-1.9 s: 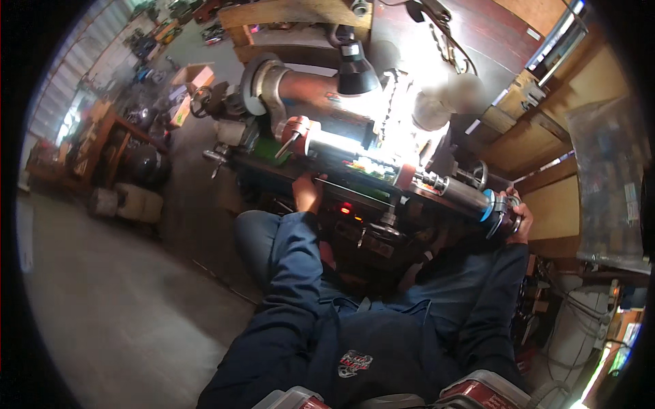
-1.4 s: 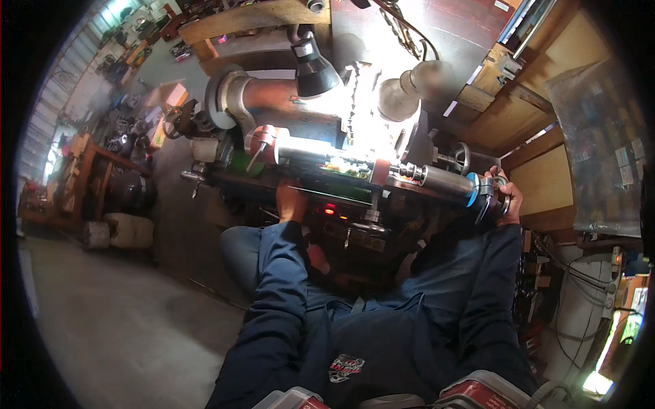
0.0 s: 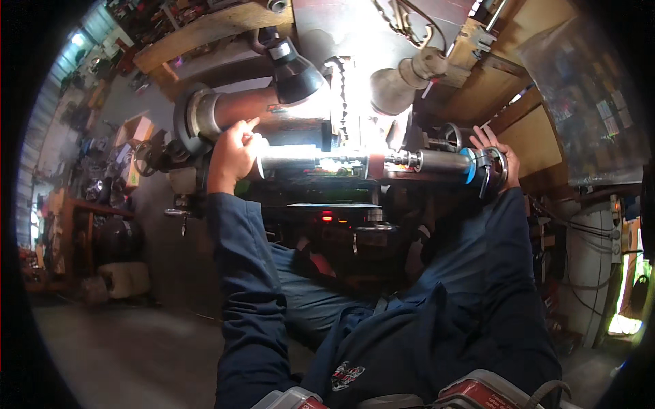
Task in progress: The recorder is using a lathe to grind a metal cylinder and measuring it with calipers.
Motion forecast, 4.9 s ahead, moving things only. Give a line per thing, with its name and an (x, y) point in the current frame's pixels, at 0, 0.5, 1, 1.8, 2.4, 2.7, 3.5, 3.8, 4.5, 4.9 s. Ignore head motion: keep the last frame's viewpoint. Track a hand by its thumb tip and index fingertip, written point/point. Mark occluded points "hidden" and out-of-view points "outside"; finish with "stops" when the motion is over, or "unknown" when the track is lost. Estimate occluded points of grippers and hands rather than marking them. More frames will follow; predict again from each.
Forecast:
steel cylinder assembly holding a camshaft: (360, 165) (362, 164) (368, 161) (370, 160) (354, 169) (346, 171) (348, 174) (361, 168) (365, 159) (370, 160)
left hand: (255, 136)/(250, 136) (260, 133)/(255, 130) (262, 130)/(257, 124) (262, 130)/(252, 138) (249, 140)/(242, 146) (247, 143)/(240, 147) (244, 146)/(237, 151) (256, 137)/(251, 138) (279, 195)/(274, 192) (276, 185)/(263, 175)
right hand: (500, 145)/(483, 127) (512, 139)/(491, 132) (505, 140)/(497, 126) (502, 137)/(485, 128) (469, 147)/(454, 142) (454, 155)/(455, 136) (465, 139)/(460, 141) (523, 153)/(512, 142) (491, 173)/(497, 164) (488, 168)/(499, 159)

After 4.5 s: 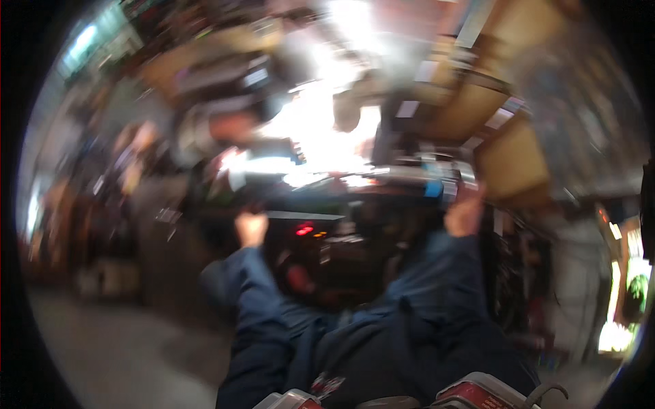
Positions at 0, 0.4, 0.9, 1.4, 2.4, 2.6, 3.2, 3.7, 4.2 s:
chrome spindle handwheel: (464, 184) (459, 177) (453, 174) (456, 175) stops
steel cylinder assembly holding a camshaft: (333, 176) (329, 177) (331, 178) (344, 177) (315, 183) (312, 184) (320, 185) (315, 184) (307, 188)
left hand: (253, 210)/(250, 207) (253, 201)/(241, 191) (291, 209)/(282, 200) (346, 211)/(340, 202) (256, 214)/(247, 213) (250, 214)/(242, 213) (259, 208)/(253, 207) (319, 248)/(308, 235) (365, 261)/(370, 256)
right hand: (458, 186)/(464, 177) (452, 181)/(465, 172) (448, 179)/(460, 171) (450, 182)/(461, 174) (462, 184)/(469, 174) (460, 183)/(466, 173) (463, 184)/(467, 176) (455, 194)/(465, 183) (452, 195)/(460, 189)

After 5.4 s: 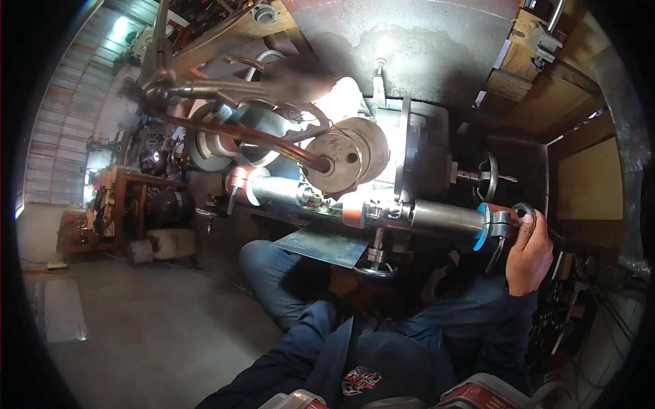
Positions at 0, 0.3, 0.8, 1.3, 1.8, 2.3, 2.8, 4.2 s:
steel cylinder assembly holding a camshaft: (341, 208) (344, 210) (352, 212) (343, 201) (347, 196) stops
left hand: (360, 280)/(359, 279) (356, 265)/(354, 260) (336, 245)/(334, 239) (333, 260)/(332, 253) (395, 273)/(370, 230) (372, 268)/(374, 241) (366, 265)/(366, 236) (251, 151)/(247, 134)
right hand: (530, 215)/(533, 209) (532, 232)/(539, 209) (535, 218)/(535, 200) (532, 209)/(532, 193) (531, 208)/(534, 194) (533, 217)/(537, 199) (534, 207)/(535, 192) (535, 206)/(535, 192)

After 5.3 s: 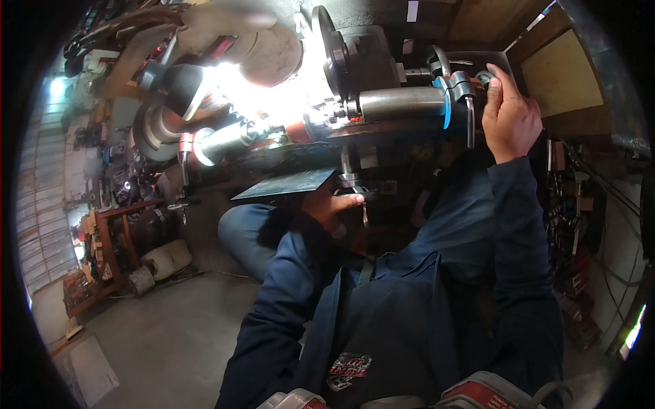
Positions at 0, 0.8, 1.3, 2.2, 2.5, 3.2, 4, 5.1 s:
chrome spindle handwheel: (486, 84) (488, 84) (490, 87) (492, 91) (502, 102) (495, 92) (509, 101) (506, 104)
steel cylinder assembly holding a camshaft: (289, 127) (294, 126) (300, 124) (291, 126) (296, 128) (297, 126) (314, 123) (304, 125)
left hand: (361, 201)/(352, 174) (337, 200)/(344, 187) (330, 207)/(334, 192) (193, 127)/(188, 124) (198, 138)/(189, 130) (196, 140)/(187, 132) (198, 138)/(188, 130) (200, 137)/(191, 128)
right hand: (495, 79)/(490, 66) (495, 73)/(491, 64) (499, 84)/(492, 65) (496, 85)/(498, 68) (498, 123)/(516, 106) (498, 73)/(494, 68) (485, 75)/(482, 84) (503, 123)/(522, 107)

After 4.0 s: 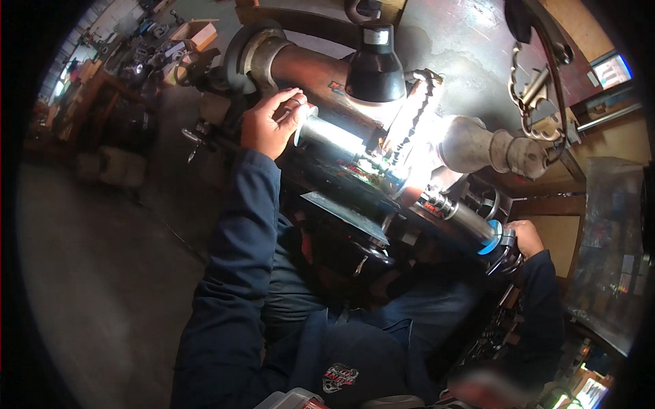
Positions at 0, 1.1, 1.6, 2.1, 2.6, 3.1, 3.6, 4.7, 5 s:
left hand: (303, 107)/(298, 90) (305, 108)/(301, 91) (290, 106)/(289, 89) (283, 108)/(283, 92) (285, 108)/(283, 91) (289, 109)/(286, 91) (286, 107)/(284, 90) (290, 108)/(287, 94) (296, 110)/(293, 93)
right hand: (510, 227)/(503, 231) (505, 265)/(521, 262) (514, 261)/(525, 249) (520, 237)/(516, 229) (512, 227)/(505, 230) (499, 239)/(498, 241) (517, 261)/(528, 245) (519, 254)/(526, 241) (524, 239)/(523, 231)

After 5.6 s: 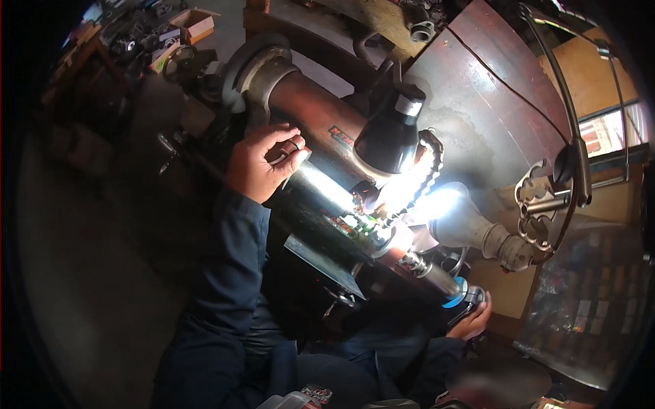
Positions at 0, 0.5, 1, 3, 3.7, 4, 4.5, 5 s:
chrome spindle handwheel: (477, 304) (478, 298) (478, 304) (477, 293) (463, 294) (458, 299) (475, 299) (474, 294)
steel cylinder assembly holding a camshaft: (386, 242) (387, 245) (387, 241) (374, 232) (363, 227) (357, 226) (377, 234) (374, 234)
left hand: (300, 152)/(298, 133) (300, 151)/(300, 133) (298, 150)/(297, 134) (294, 130)/(288, 130) (290, 132)/(293, 114) (286, 132)/(282, 130) stops
right hand: (485, 301)/(486, 293) (484, 286)/(482, 284) (485, 306)/(487, 296) (483, 289)/(484, 280) (461, 280)/(460, 278) (455, 280)/(456, 280) (476, 307)/(497, 306) (481, 295)/(482, 285)

